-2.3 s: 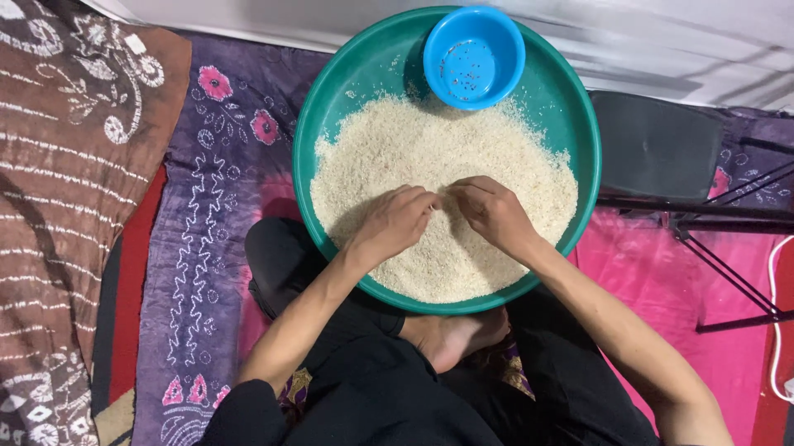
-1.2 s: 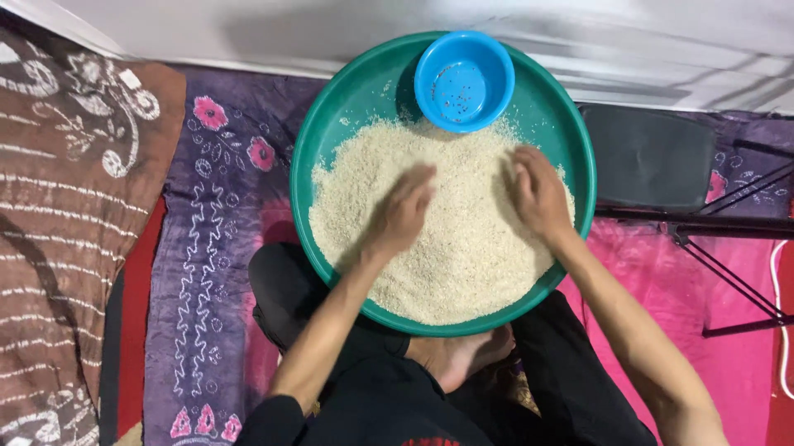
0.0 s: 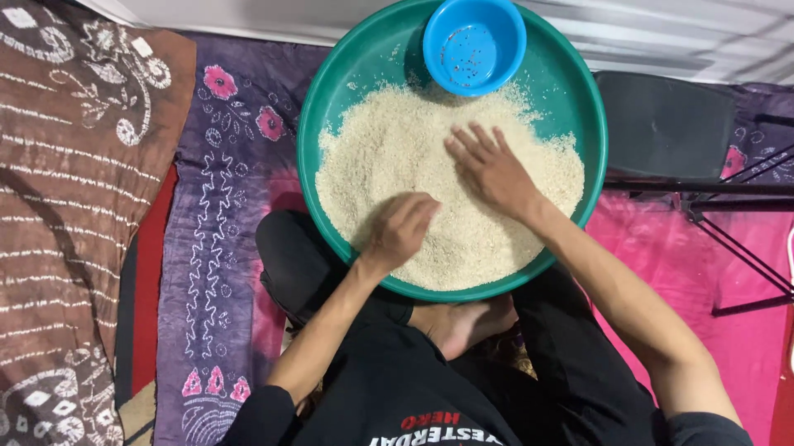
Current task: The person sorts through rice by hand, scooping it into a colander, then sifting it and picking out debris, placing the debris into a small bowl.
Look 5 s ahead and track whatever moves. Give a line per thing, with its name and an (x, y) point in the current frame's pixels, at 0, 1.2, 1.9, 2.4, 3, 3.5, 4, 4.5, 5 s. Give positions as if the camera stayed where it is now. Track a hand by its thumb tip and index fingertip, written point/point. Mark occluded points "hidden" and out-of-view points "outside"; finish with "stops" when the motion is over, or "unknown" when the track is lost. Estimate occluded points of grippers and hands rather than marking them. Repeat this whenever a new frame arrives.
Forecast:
left hand: (436, 214)/(441, 207) (434, 182)/(432, 165) (433, 193)/(436, 203) (442, 157)/(447, 163) (388, 164)/(409, 174) (382, 163)/(406, 173) (381, 157)/(406, 166) (376, 148)/(404, 158) (367, 143)/(396, 151)
right hand: (456, 173)/(444, 140) (488, 191)/(483, 186) (470, 201)/(460, 194) (489, 210)/(479, 204) (459, 194)/(444, 184) (423, 245)/(413, 241) (442, 198)/(431, 188) (447, 187)/(436, 177) (458, 172)/(448, 161)

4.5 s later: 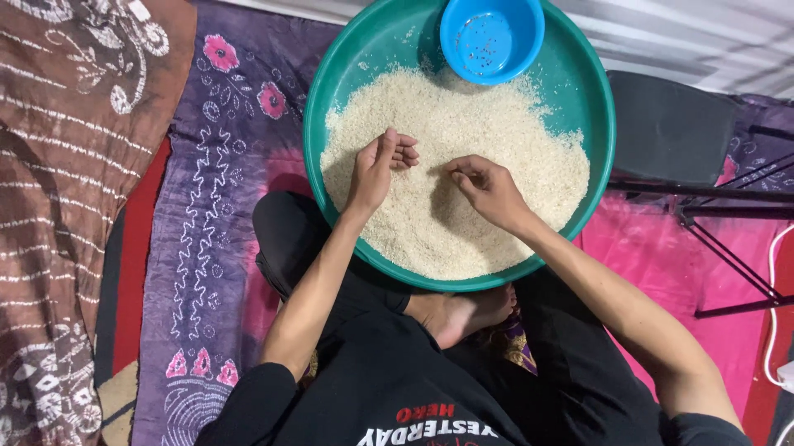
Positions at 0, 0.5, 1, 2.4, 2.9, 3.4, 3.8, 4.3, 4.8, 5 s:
left hand: (387, 130)/(412, 143) (378, 124)/(405, 135) (411, 137)/(432, 128) (422, 147)/(430, 148) (438, 149)/(445, 155) (382, 118)/(396, 118) (377, 98)/(409, 92) (384, 127)/(419, 109) (418, 136)/(422, 114) (430, 150)/(433, 135)
right hand: (453, 175)/(443, 165) (465, 161)/(455, 149) (486, 147)/(473, 136) (490, 163)/(479, 154) (542, 121)/(545, 94) (467, 170)/(443, 139) (502, 145)/(475, 127) (508, 140)/(487, 137) (508, 140)/(496, 132) (496, 146)/(494, 139)

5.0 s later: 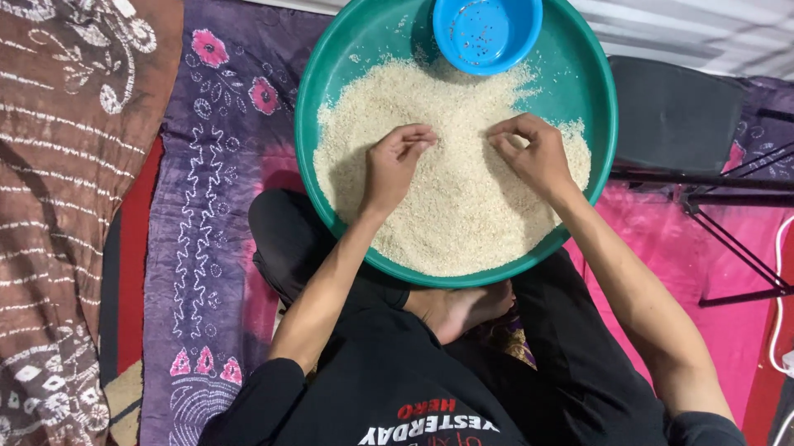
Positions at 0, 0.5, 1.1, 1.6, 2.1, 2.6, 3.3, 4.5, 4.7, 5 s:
left hand: (425, 145)/(428, 129) (435, 156)/(426, 139) (436, 159)/(429, 145) (450, 148)/(445, 136) (390, 128)/(487, 111) (389, 130)/(486, 114) (365, 122)/(448, 97) (368, 128)/(402, 139) (340, 136)/(383, 141) (348, 147)/(392, 134)
right hand: (493, 139)/(491, 132) (506, 202)/(499, 186) (502, 198)/(497, 188) (493, 185)/(493, 181) (454, 194)/(446, 176) (472, 172)/(449, 171) (480, 165)/(478, 163) (475, 182)/(472, 178) (464, 179)/(455, 174) (410, 219)/(394, 192)

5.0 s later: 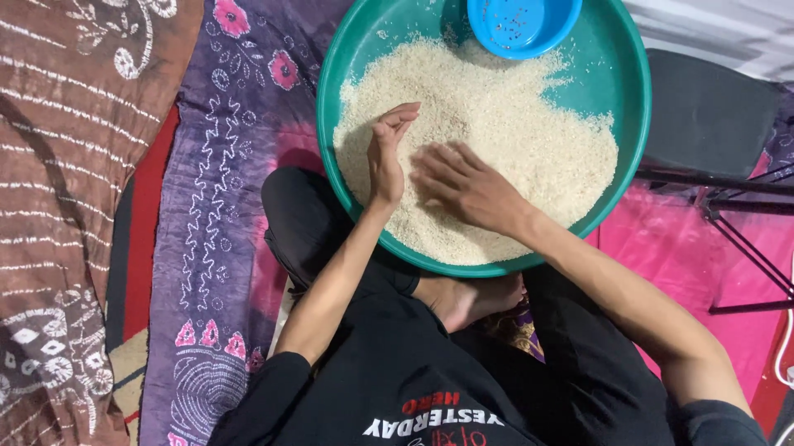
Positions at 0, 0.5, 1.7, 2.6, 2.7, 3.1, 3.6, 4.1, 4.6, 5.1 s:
left hand: (372, 124)/(416, 115) (388, 46)/(424, 43) (433, 104)/(448, 84) (427, 110)/(443, 85) (427, 97)/(449, 72) (388, 88)/(486, 66) (388, 90)/(490, 68) (371, 85)/(466, 59) (385, 89)/(479, 66) (368, 85)/(452, 61)
right hand: (428, 205)/(413, 175) (490, 164)/(477, 146) (476, 121)/(462, 89) (471, 119)/(468, 89) (467, 125)/(467, 91) (457, 147)/(454, 111) (457, 144)/(463, 121) (446, 193)/(435, 180) (449, 190)/(448, 133) (450, 178)/(447, 148)

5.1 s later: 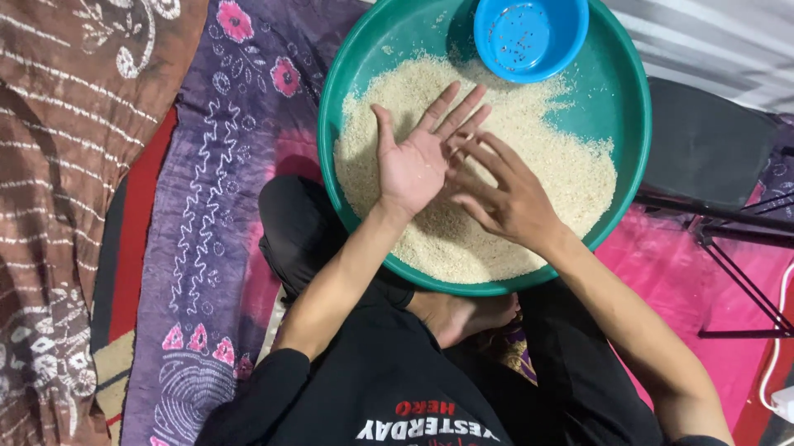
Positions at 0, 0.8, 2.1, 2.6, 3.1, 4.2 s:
left hand: (373, 104)/(457, 83) (362, 104)/(450, 78) (399, 113)/(418, 113) (383, 100)/(392, 84) (349, 88)/(386, 68) (430, 108)/(477, 105)
right hand: (450, 202)/(449, 172) (457, 199)/(458, 173) (478, 155)/(465, 144) (447, 103)/(445, 65) (441, 131)/(424, 136) (515, 119)/(503, 112)

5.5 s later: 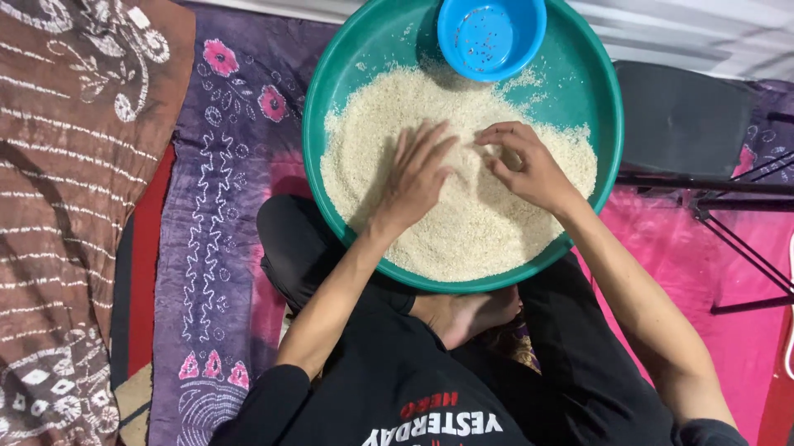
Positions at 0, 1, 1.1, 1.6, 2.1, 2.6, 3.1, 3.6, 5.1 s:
left hand: (455, 169)/(459, 140) (301, 150)/(324, 127) (302, 148)/(327, 126) (408, 146)/(435, 124) (362, 133)/(382, 114) (390, 101)/(398, 86) (464, 168)/(457, 148) (369, 121)/(386, 108) (385, 110)/(462, 91)
right hand: (486, 161)/(476, 141) (446, 137)/(427, 131) (437, 138)/(420, 133) (480, 128)/(471, 118) (415, 184)/(404, 166) (459, 155)/(454, 146) (471, 110)/(455, 101) (432, 134)/(415, 97) (472, 135)/(467, 105)

